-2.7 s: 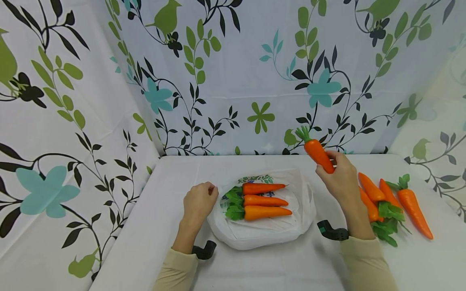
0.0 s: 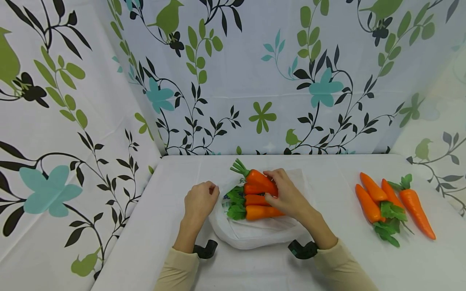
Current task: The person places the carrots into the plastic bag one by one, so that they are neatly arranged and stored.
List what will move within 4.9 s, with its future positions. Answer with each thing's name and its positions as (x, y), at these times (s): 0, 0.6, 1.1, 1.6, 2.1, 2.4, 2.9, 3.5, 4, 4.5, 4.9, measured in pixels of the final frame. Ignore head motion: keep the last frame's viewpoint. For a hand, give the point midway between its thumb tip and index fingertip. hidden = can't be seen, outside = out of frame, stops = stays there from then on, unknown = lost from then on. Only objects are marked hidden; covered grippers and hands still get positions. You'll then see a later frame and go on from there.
thick orange carrot with short green stalks: (261, 183) (263, 197) (265, 207) (267, 213) (266, 221) (267, 223) stops
right hand: (261, 183) (262, 198) (264, 207) (265, 214) (262, 222) (262, 225) (263, 224) (268, 224) (270, 223) (271, 218) (274, 209)

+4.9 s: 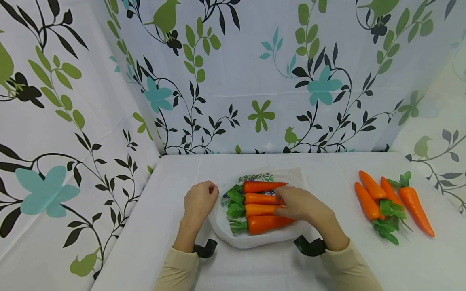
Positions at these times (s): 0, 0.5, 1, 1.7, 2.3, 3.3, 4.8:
right hand: (273, 208) (279, 199) (285, 194) (298, 178) (317, 170) (338, 167) (361, 175)

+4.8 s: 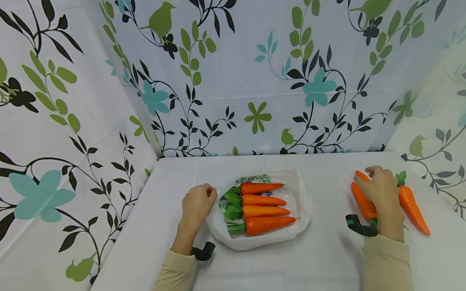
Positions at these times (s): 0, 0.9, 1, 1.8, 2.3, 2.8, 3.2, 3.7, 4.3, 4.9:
slender orange carrot with green leaves: (368, 184) (368, 184) (368, 184) (367, 185) (365, 184) (362, 184) (361, 180) (360, 176) (352, 172) (345, 170)
tapered orange carrot with leafy top: (364, 203) (364, 203) (364, 203) (364, 203) (359, 202) (351, 203) stops
right hand: (357, 175) (359, 183) (360, 184) (365, 186) (362, 187) (360, 187) (359, 184) (359, 181) (349, 176) (344, 174)

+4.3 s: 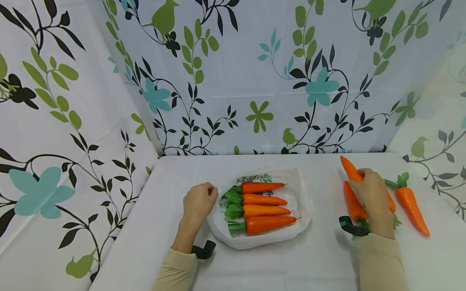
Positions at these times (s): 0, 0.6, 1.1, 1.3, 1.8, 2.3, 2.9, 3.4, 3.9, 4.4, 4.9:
slender orange carrot with green leaves: (354, 172) (347, 170) (341, 167) (340, 166) (336, 163) (333, 162) (324, 159) (318, 159) (308, 160) (296, 162) (281, 167)
right hand: (351, 177) (346, 174) (340, 172) (338, 171) (335, 168) (331, 166) (323, 164) (318, 163) (309, 164) (298, 166) (285, 171)

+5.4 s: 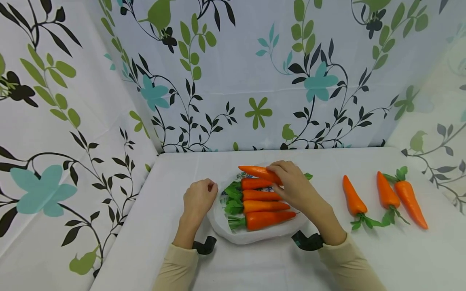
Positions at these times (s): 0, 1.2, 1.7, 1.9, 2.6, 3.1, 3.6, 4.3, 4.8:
slender orange carrot with green leaves: (263, 174) (254, 189) (260, 186) (260, 186) (263, 185) stops
right hand: (266, 177) (258, 187) (263, 184) (265, 183) (268, 185) (269, 182) (273, 176) (288, 166) (299, 161)

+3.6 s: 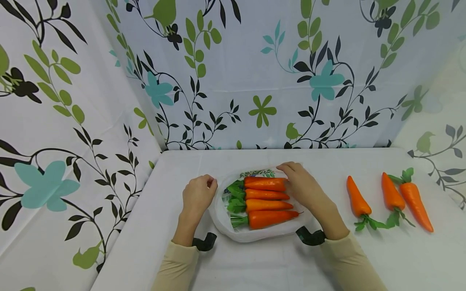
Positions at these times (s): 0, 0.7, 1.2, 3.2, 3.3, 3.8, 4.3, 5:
right hand: (277, 175) (292, 165) (304, 161) (343, 170) (344, 171) (349, 180) (350, 188) (349, 198)

